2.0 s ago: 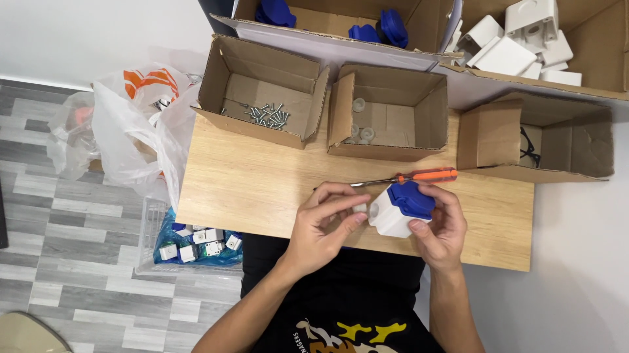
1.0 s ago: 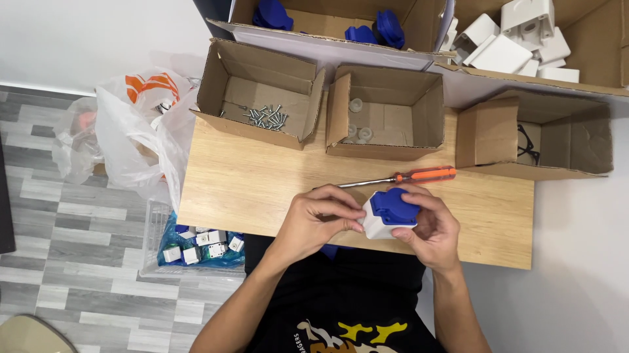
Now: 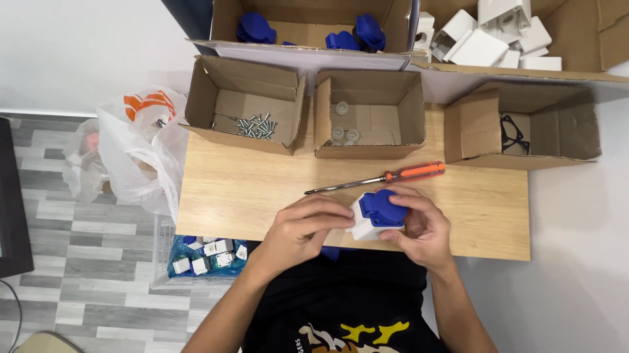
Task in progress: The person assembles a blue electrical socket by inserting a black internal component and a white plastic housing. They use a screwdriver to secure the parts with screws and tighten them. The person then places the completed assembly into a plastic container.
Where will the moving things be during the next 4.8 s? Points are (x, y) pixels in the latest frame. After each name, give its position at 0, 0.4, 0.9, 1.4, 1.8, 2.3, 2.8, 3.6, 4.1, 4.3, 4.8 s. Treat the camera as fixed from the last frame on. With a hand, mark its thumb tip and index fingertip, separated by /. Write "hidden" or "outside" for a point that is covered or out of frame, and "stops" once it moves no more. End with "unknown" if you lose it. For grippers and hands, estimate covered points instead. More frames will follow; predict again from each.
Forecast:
blue and white socket assembly: (378, 215) (375, 218) (373, 218) (369, 220) (368, 223) (367, 216) stops
small silver screw: hidden hidden hidden hidden hidden hidden (332, 232) hidden hidden hidden (352, 229)
left hand: (344, 216)/(354, 222) (338, 222)/(350, 232) (338, 227)/(348, 230) (260, 108)/(261, 102) (260, 97)/(260, 94) (278, 113)/(276, 110) (333, 233)/(339, 230) (352, 232)/(359, 230) (351, 231)/(355, 231) (350, 231)/(355, 231) (370, 243)/(374, 208)
right hand: (377, 233)/(391, 198) (374, 238)/(386, 201) (375, 243)/(386, 207) (364, 241)/(377, 208) (363, 244)/(374, 212) (361, 237)/(370, 207) (356, 232)/(351, 217) (357, 233)/(354, 213) (358, 234)/(354, 214) (358, 239)/(356, 208) (405, 187)/(404, 166)

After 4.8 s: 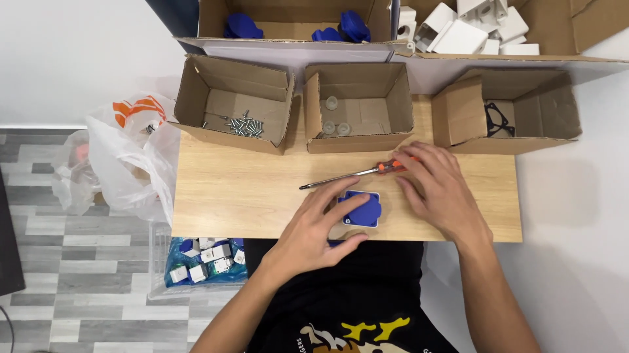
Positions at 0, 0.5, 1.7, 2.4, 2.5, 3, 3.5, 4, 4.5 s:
blue and white socket assembly: (361, 209) (340, 190) (336, 189) stops
orange-handled screwdriver: (381, 168) (429, 172) (430, 218) (379, 222) (369, 220) (352, 218) (352, 217) (355, 218) (355, 207)
small silver screw: (347, 221) (336, 206) (329, 207) (327, 207) stops
left hand: (365, 233)/(368, 198) (353, 213)/(351, 179) (340, 210)/(352, 176) stops
right hand: (397, 178)/(394, 157) (462, 191)/(496, 164) (494, 242)/(557, 226) (392, 250)/(412, 234) (366, 250)/(388, 227) (360, 231)/(360, 215) (368, 233)/(351, 214) (379, 230)/(357, 196) (361, 224)/(360, 177)

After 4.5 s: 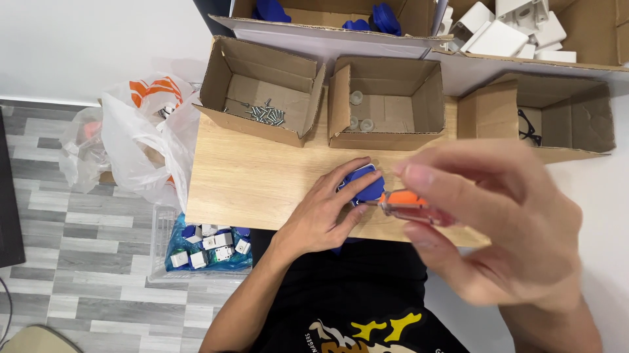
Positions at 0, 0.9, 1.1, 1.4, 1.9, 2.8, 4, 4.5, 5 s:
right hand: (407, 220)/(416, 171) (392, 213)/(419, 193) (389, 220)/(411, 183) (402, 219)/(417, 186) (422, 227)/(420, 193) (395, 225)/(401, 200) (408, 222)/(399, 197) (383, 219)/(409, 187) (421, 210)/(411, 184)

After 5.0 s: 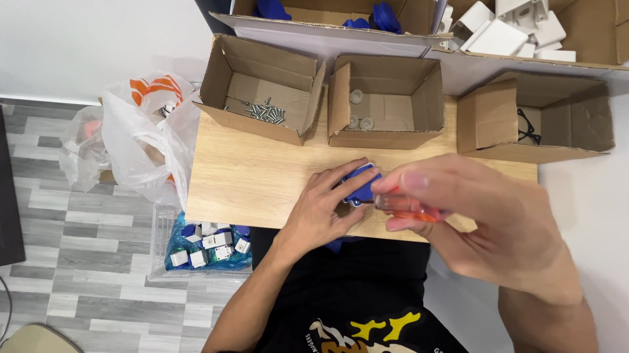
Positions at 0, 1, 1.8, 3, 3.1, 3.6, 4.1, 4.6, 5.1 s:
orange-handled screwdriver: (393, 203) (394, 116) (325, 98) (422, 242) (411, 246) (390, 253) (394, 258) (417, 267) (536, 259)
small silver screw: hidden hidden (265, 82) (316, 212) (309, 212) (285, 212) (287, 214) (305, 228) (387, 208)
left hand: (368, 208)/(374, 171) (370, 204)/(376, 169) (367, 202)/(373, 172) (321, 220)/(326, 203) (317, 220)/(319, 204) (293, 217)/(289, 208) (289, 218)/(287, 211) (304, 233)/(309, 226) (376, 235)/(363, 197)
right hand: (418, 208)/(407, 181) (415, 131)/(466, 92) (338, 116)/(361, 122) (453, 260)/(485, 250) (436, 268)/(465, 256) (412, 276)/(421, 263) (414, 282)/(422, 278) (442, 288)/(454, 280) (619, 297)/(580, 250)

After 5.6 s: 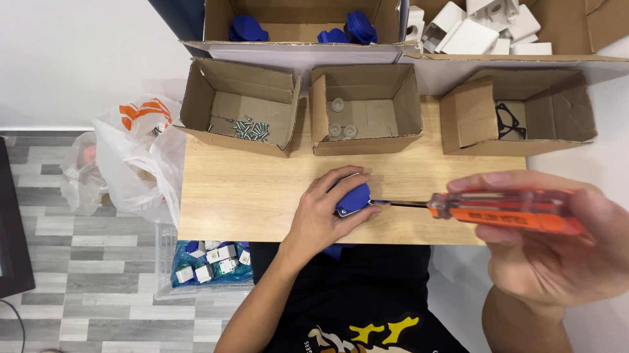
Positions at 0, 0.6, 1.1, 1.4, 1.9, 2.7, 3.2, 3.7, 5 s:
orange-handled screwdriver: (447, 206) (428, 200) (422, 203) (418, 199) (418, 201) (411, 200) (409, 198) (407, 200) (393, 211)
small silver screw: (371, 202) (369, 203) (368, 203) (368, 203) (368, 202) (366, 204) (365, 203) (364, 204) (360, 213)
left hand: (380, 209)/(368, 178) (379, 208)/(368, 178) (378, 208)/(367, 178) (378, 208)/(368, 178) (377, 209)/(367, 178) (333, 217)/(365, 175) (340, 216)/(365, 182) (340, 216)/(365, 182) (341, 221)/(363, 186)
right hand: (488, 217)/(551, 190) (427, 214)/(494, 184) (429, 221)/(467, 185) (443, 215)/(482, 181) (434, 213)/(481, 186) (432, 214)/(473, 177) (435, 216)/(465, 180) (414, 216)/(460, 175) (417, 217)/(434, 163)

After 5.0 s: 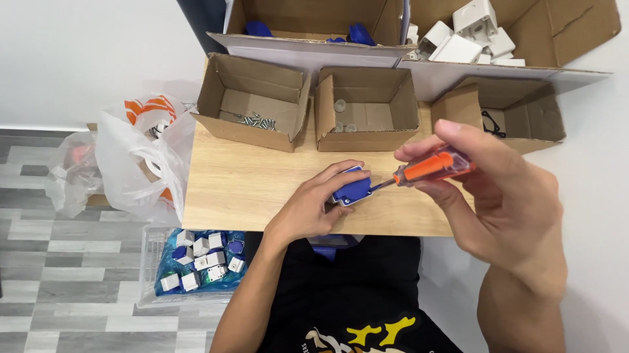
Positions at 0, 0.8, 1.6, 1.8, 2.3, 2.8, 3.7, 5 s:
blue and white socket assembly: (351, 186) (353, 195) (354, 196) (354, 197) (354, 200) (357, 198) (361, 191) (361, 190)
orange-handled screwdriver: (408, 174) (425, 184) (423, 205) (418, 210) (426, 209) (437, 205) (436, 195) (429, 206)
small silver screw: (370, 191) (372, 209) (377, 218) (378, 218) (380, 221) (386, 217) (390, 199) (380, 194)
left hand: (345, 209)/(368, 173) (348, 215)/(369, 182) (352, 217)/(372, 183) (353, 218)/(371, 183) (354, 219)/(371, 184) (359, 219)/(374, 184) (360, 210)/(376, 178) (363, 210)/(373, 173)
right hand: (427, 180)/(445, 126) (403, 179)/(476, 135) (422, 197)/(449, 144) (414, 201)/(436, 164) (435, 198)/(435, 151) (434, 203)/(449, 145) (415, 213)/(465, 166) (444, 236)/(439, 191)

